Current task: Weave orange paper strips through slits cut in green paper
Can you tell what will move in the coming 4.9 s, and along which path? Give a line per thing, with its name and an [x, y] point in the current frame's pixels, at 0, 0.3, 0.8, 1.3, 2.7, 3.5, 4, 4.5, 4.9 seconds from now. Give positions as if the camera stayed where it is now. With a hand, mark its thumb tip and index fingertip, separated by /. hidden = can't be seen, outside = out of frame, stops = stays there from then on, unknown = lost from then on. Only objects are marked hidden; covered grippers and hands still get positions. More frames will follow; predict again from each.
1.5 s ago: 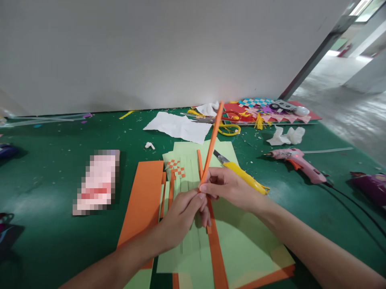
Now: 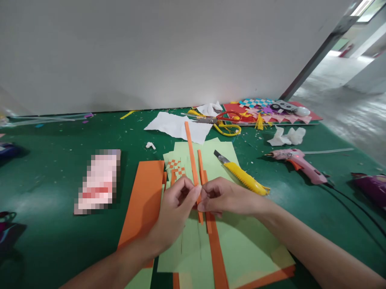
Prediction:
narrow orange paper strip: [194, 169] [188, 168] [209, 226] [198, 222] [207, 232] [207, 232] [207, 232] [208, 233] [205, 233]
left hand: [199, 185]/[192, 200] [192, 181]/[187, 196] [190, 181]/[195, 181] [198, 185]/[201, 179] [200, 187]/[202, 195] [201, 186]/[204, 193] [202, 187]/[203, 195] [201, 187]/[203, 196] [203, 189]/[206, 197]
right hand: [199, 210]/[204, 213] [196, 220]/[205, 222] [199, 180]/[199, 205] [203, 173]/[205, 185] [200, 184]/[212, 189] [200, 185]/[210, 190] [200, 184]/[211, 188] [199, 183]/[205, 187] [201, 182]/[209, 188]

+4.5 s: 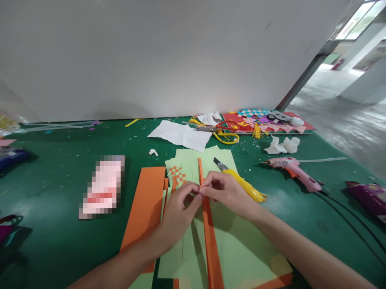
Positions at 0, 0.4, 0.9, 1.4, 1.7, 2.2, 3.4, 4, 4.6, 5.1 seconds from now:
narrow orange paper strip: [208, 237] [205, 237] [196, 237] [196, 240] [196, 241] [196, 242] [192, 240] [192, 241] [186, 235] [190, 218]
left hand: [202, 192]/[203, 201] [203, 194]/[206, 203] [202, 192]/[198, 203] [206, 197]/[204, 208] [207, 198]/[208, 209] [206, 200]/[205, 211] [208, 198]/[202, 211] [207, 199]/[205, 211] [204, 196]/[205, 208] [203, 196]/[206, 207]
right hand: [200, 189]/[205, 193] [202, 188]/[209, 194] [204, 190]/[207, 193] [205, 193]/[209, 197] [203, 197]/[214, 199] [204, 200]/[213, 202] [211, 199]/[213, 199] [205, 192]/[210, 197] [206, 192]/[211, 197] [207, 189]/[213, 194]

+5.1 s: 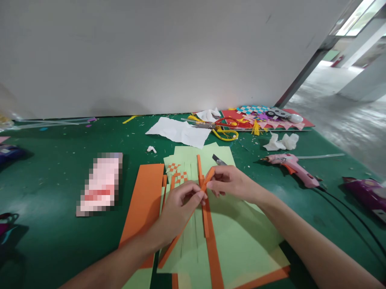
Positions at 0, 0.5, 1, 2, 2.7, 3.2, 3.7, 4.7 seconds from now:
narrow orange paper strip: [189, 214] [199, 194] [205, 187] [209, 181] [222, 169] [241, 153] [233, 158] [213, 153]
left hand: [202, 192]/[204, 203] [202, 192]/[206, 202] [203, 191]/[205, 202] [203, 191]/[206, 202] [203, 190]/[205, 201] [203, 189]/[207, 200] [199, 184]/[207, 195] [208, 194]/[203, 204]
right hand: [205, 185]/[211, 191] [208, 178]/[214, 184] [210, 175]/[216, 182] [207, 182]/[212, 189] [209, 179]/[215, 186] [221, 164]/[226, 173] [215, 182]/[215, 185] [208, 188]/[210, 194]

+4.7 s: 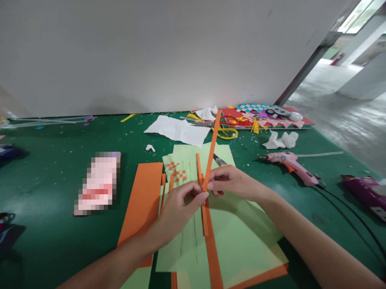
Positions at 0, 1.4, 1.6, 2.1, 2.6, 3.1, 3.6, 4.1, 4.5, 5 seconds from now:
narrow orange paper strip: [212, 151] [211, 170] [209, 176] [206, 187] [205, 186] [206, 190] [206, 197] [208, 197] [207, 192] [207, 184]
left hand: [207, 193]/[202, 203] [203, 200]/[194, 212] [205, 197]/[194, 211] [200, 201]/[198, 215] [199, 200]/[199, 214] [203, 201]/[200, 217] [202, 205]/[198, 221] [197, 210]/[198, 224] [201, 201]/[202, 220] [205, 194]/[208, 208]
right hand: [207, 187]/[209, 192] [208, 176]/[215, 182] [207, 177]/[214, 180] [201, 196]/[204, 199] [201, 198]/[202, 197] [203, 196]/[205, 198] [205, 203]/[204, 200] [211, 190]/[212, 190] [198, 189]/[204, 190] [201, 187]/[205, 194]

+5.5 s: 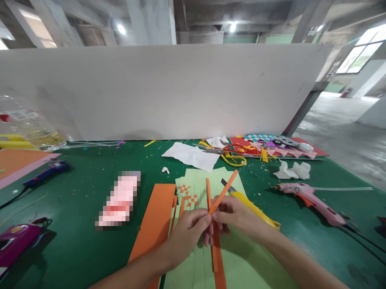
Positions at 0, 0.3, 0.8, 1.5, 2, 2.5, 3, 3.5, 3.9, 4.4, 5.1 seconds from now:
narrow orange paper strip: [213, 210] [214, 213] [213, 215] [207, 229] [205, 233] [199, 242] [192, 255] [193, 255] [192, 252] [194, 253] [208, 236]
left hand: [211, 216]/[214, 234] [213, 218]/[216, 237] [211, 222]/[211, 240] [214, 221]/[215, 241] [213, 221]/[212, 241] [210, 223]/[210, 241] [211, 221]/[210, 239] [212, 214]/[211, 235] [213, 212]/[212, 233] [218, 214]/[222, 232] [217, 216]/[216, 236]
right hand: [213, 217]/[214, 221] [216, 223]/[214, 222] [221, 215]/[219, 213] [222, 220]/[217, 219] [222, 217]/[218, 215] [223, 218]/[219, 215] [223, 220]/[220, 219] [223, 194]/[224, 199] [215, 200]/[220, 209] [214, 208]/[219, 212] [218, 196]/[227, 204]

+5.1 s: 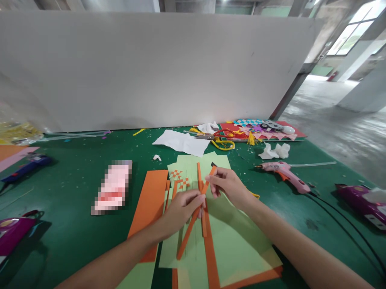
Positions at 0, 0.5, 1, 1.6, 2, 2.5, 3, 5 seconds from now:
narrow orange paper strip: [197, 211] [198, 203] [204, 186] [212, 175] [216, 167] [216, 168] [202, 189] [198, 188]
left hand: [205, 195]/[203, 210] [204, 193]/[204, 208] [205, 193]/[205, 208] [203, 192]/[207, 205] [203, 191]/[208, 206] [205, 196]/[207, 214] [211, 214]/[212, 220] [201, 196]/[204, 202]
right hand: [205, 177]/[213, 184] [200, 185]/[207, 194] [204, 180]/[210, 188] [206, 178]/[211, 187] [209, 174]/[215, 184] [213, 167]/[221, 179] [203, 188]/[214, 198] unknown

